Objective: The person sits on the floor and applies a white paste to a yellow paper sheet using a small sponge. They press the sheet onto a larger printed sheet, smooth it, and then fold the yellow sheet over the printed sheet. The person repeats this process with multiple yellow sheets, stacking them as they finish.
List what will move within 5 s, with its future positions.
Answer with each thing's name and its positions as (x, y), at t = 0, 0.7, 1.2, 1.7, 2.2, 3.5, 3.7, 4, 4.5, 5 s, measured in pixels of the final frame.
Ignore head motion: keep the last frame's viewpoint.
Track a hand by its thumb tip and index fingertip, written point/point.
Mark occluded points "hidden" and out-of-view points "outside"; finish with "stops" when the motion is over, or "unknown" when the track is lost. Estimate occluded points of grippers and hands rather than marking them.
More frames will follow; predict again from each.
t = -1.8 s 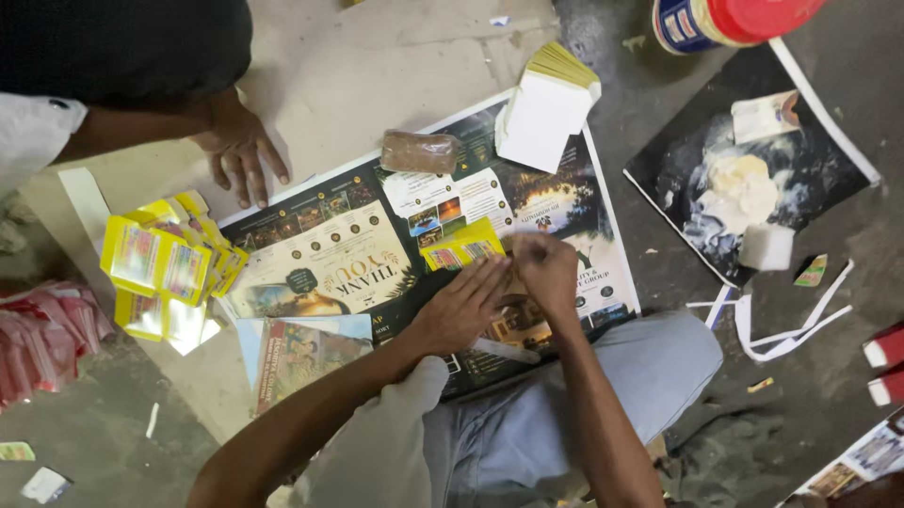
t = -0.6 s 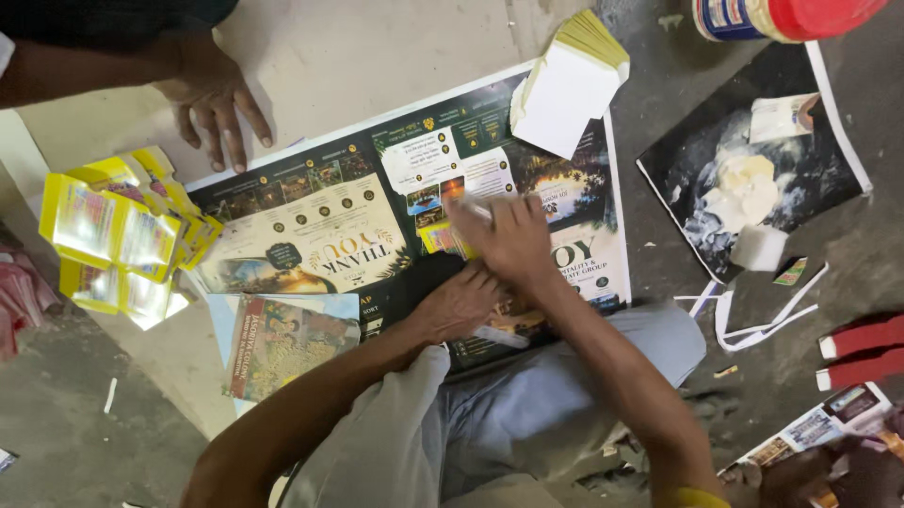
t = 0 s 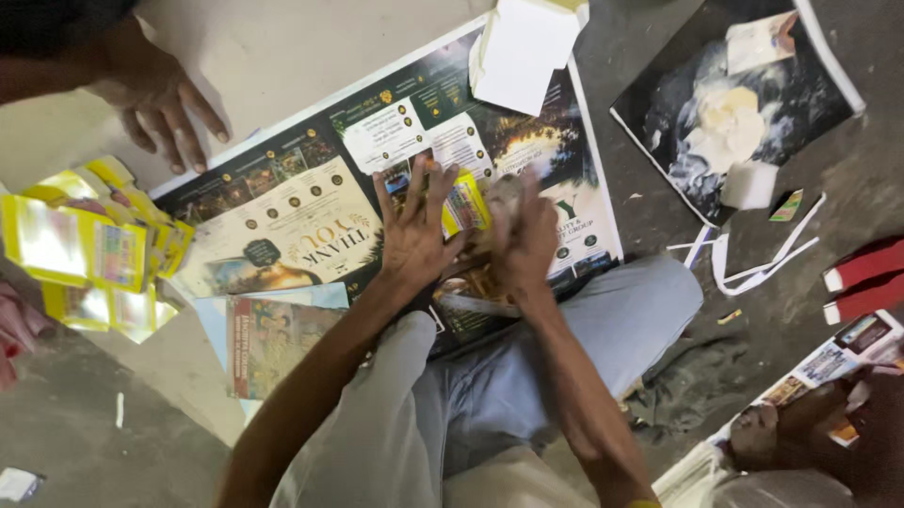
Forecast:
stack of yellow and white paper sheets: (463, 206) (429, 212) (412, 223) (442, 204) (459, 206) (431, 213) (442, 203) (408, 216) (423, 224) (419, 228)
brown tape-wrapped block: (503, 205) (487, 240) (423, 142) (329, 98) stops
left hand: (462, 224)/(446, 167) (469, 282)/(473, 256) (473, 281)/(486, 249) (425, 237)/(435, 222) (438, 235)/(427, 201) (416, 221)/(413, 190) (413, 216)/(412, 184) (401, 233)/(383, 188) (415, 222)/(417, 199) (413, 220)/(419, 197)
right hand: (494, 205)/(527, 170) (473, 262)/(477, 194) (382, 177)/(353, 153) (462, 211)/(475, 186) (433, 258)/(440, 239) (431, 203)/(419, 163) (450, 204)/(418, 152) (425, 227)/(409, 198) (425, 219)/(431, 199) (411, 215)/(425, 191)

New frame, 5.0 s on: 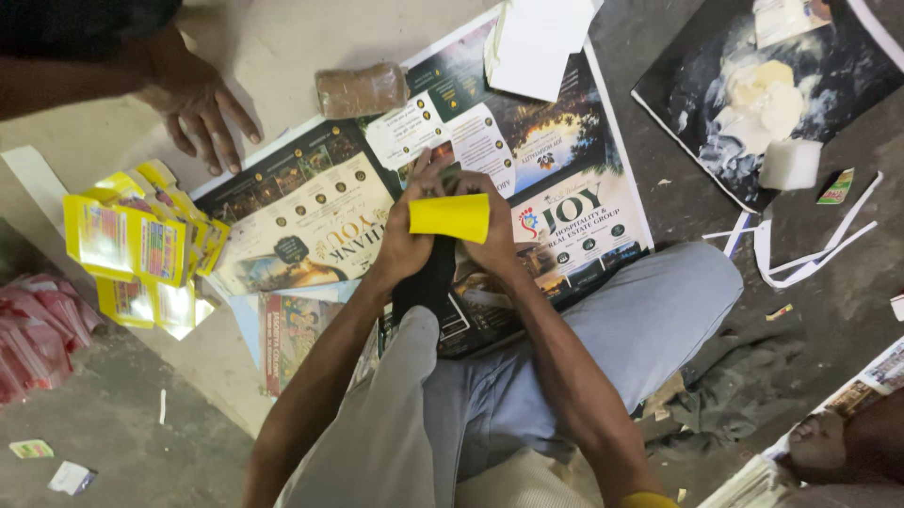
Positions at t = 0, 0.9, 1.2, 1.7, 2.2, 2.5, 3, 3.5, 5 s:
stack of yellow and white paper sheets: (449, 217) (463, 204) (468, 199) (474, 202) (480, 214) (484, 201) (491, 198) (478, 195) (498, 193)
translucent plastic strip tool: (479, 281) (479, 281) (479, 281) (479, 281) (479, 281) (479, 281) (479, 281) (479, 281) (503, 241)
left hand: (443, 210)/(449, 185) (436, 221)/(424, 161) (436, 221)/(426, 163) (458, 210)/(446, 177) (461, 212)/(454, 181) (472, 203)/(457, 159) (478, 206)/(468, 155) (435, 211)/(403, 186) (486, 246)/(519, 206)
right hand: (441, 204)/(455, 180) (494, 217)/(509, 180) (506, 212)/(519, 174) (504, 198)/(503, 175) (510, 199)/(505, 193) (503, 193)/(511, 180) (507, 212)/(512, 186) (498, 239)/(508, 188) (473, 304)/(457, 285)

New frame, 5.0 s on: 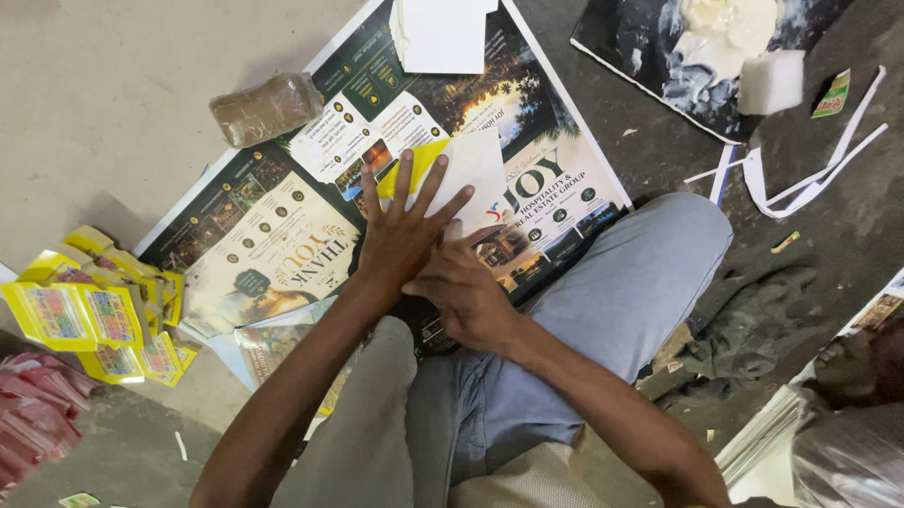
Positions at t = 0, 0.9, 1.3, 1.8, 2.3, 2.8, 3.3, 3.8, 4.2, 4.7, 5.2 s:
translucent plastic strip tool: (452, 233) (493, 132) (468, 159) hidden hidden hidden hidden (430, 242) (435, 252) (440, 263) (445, 273)
left hand: (450, 234)/(472, 186) (434, 240)/(438, 187) (441, 244)/(453, 199) (446, 248)/(461, 206) (446, 249)/(461, 205) (439, 250)/(449, 203) (427, 254)/(434, 207) (438, 227)/(443, 162) (416, 216)/(442, 168) (432, 265)/(435, 184) (433, 257)/(429, 186)
right hand: (436, 303)/(412, 289) (408, 197)/(401, 185) (396, 218)/(393, 206) (401, 258)/(392, 247) (396, 262)/(390, 239) (392, 282)/(386, 267) (391, 296)/(385, 292) (390, 287)/(386, 282) (392, 252)/(389, 241) (443, 238)/(441, 230) (393, 310)/(390, 296)

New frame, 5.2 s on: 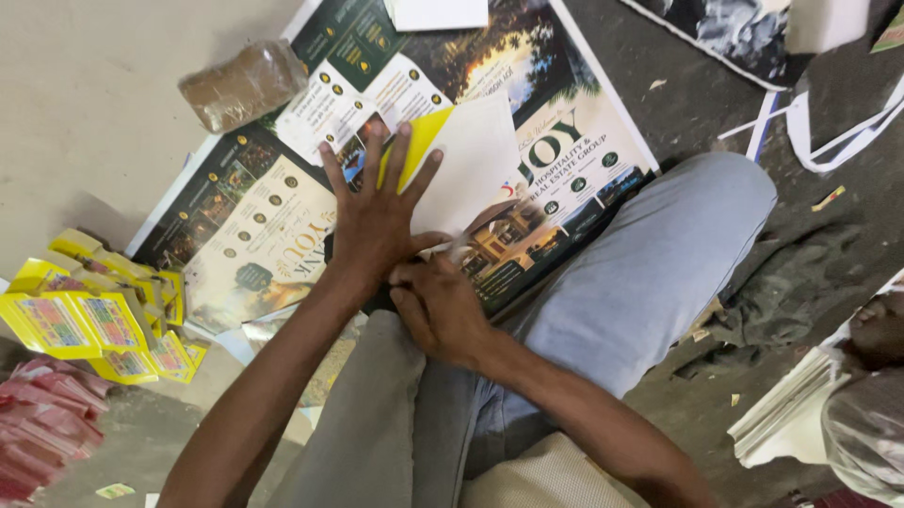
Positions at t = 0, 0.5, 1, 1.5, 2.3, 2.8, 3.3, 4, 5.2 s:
stack of yellow and white paper sheets: (452, 162) (451, 167) (451, 168) (488, 124) (491, 119) (501, 146) (499, 111) stops
small white sponge: (828, 23) (828, 23) (828, 23) (828, 23) (828, 23) (828, 23) (828, 23) (828, 23) (855, 0)
translucent plastic strip tool: (456, 251) (500, 265) stops
left hand: (442, 235)/(433, 157) (466, 200)/(465, 137) (461, 203)/(463, 142) (515, 151)/(504, 77) (511, 160)/(495, 96) (511, 181)/(500, 126) (521, 151)/(506, 76) (530, 132)/(515, 50) (510, 147)/(499, 77)
right hand: (403, 295)/(399, 280) (493, 112)/(498, 103) (495, 128)/(505, 132) (532, 85)/(548, 87) (539, 88)/(558, 100) (550, 108)/(562, 118) (540, 90)/(552, 99) (548, 65)/(561, 73) outside

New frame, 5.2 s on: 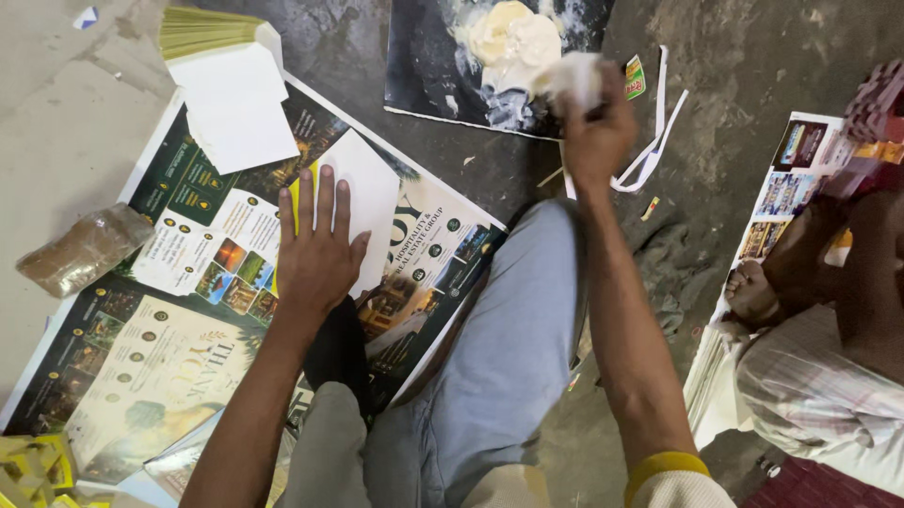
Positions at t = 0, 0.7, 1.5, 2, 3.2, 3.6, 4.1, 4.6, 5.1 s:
small white sponge: (575, 82) (539, 90) (560, 95) (481, 156) (377, 249) (388, 182) (394, 227) (392, 240) (394, 278)
left hand: (368, 233)/(340, 181) (370, 225)/(342, 173) (370, 225)/(341, 174) (334, 210)/(326, 164) (336, 210)/(328, 163) (337, 207)/(327, 161) (336, 210)/(331, 163) (341, 207)/(333, 159) (343, 215)/(334, 170)
right hand: (565, 70)/(606, 29) (537, 93)/(551, 63) (574, 107)/(578, 57) (490, 161)/(499, 121) (394, 258)/(383, 224) (389, 195)/(392, 158) (395, 250)/(392, 214) (392, 264)/(394, 229) (395, 287)/(390, 252)

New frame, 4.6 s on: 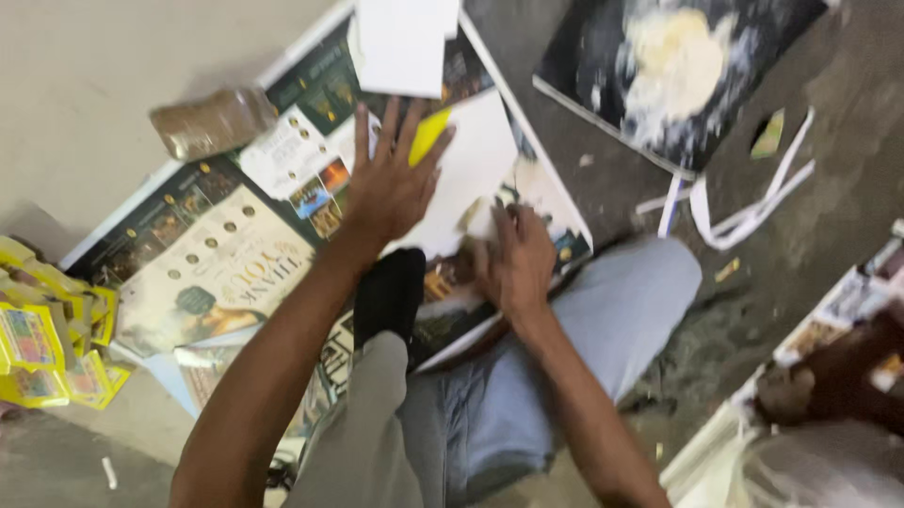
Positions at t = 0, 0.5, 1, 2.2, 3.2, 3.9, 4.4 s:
stack of yellow and white paper sheets: (458, 167) (457, 173) (454, 170) (450, 184) (454, 170) (444, 182) (447, 181)
small white sponge: (480, 219) (464, 256) (455, 212) (498, 162) (458, 256) (476, 150) (507, 196)
left hand: (446, 170)/(458, 121) (440, 179)/(449, 132) (433, 183)/(444, 139) (431, 193)/(441, 152) (442, 173)/(452, 126) (434, 180)/(444, 137) (422, 186)/(432, 143)
right hand: (473, 242)/(490, 209) (464, 266)/(472, 230) (460, 238)/(470, 204) (502, 153)/(504, 126) (455, 261)/(463, 228) (482, 181)/(489, 149) (514, 209)/(520, 187)

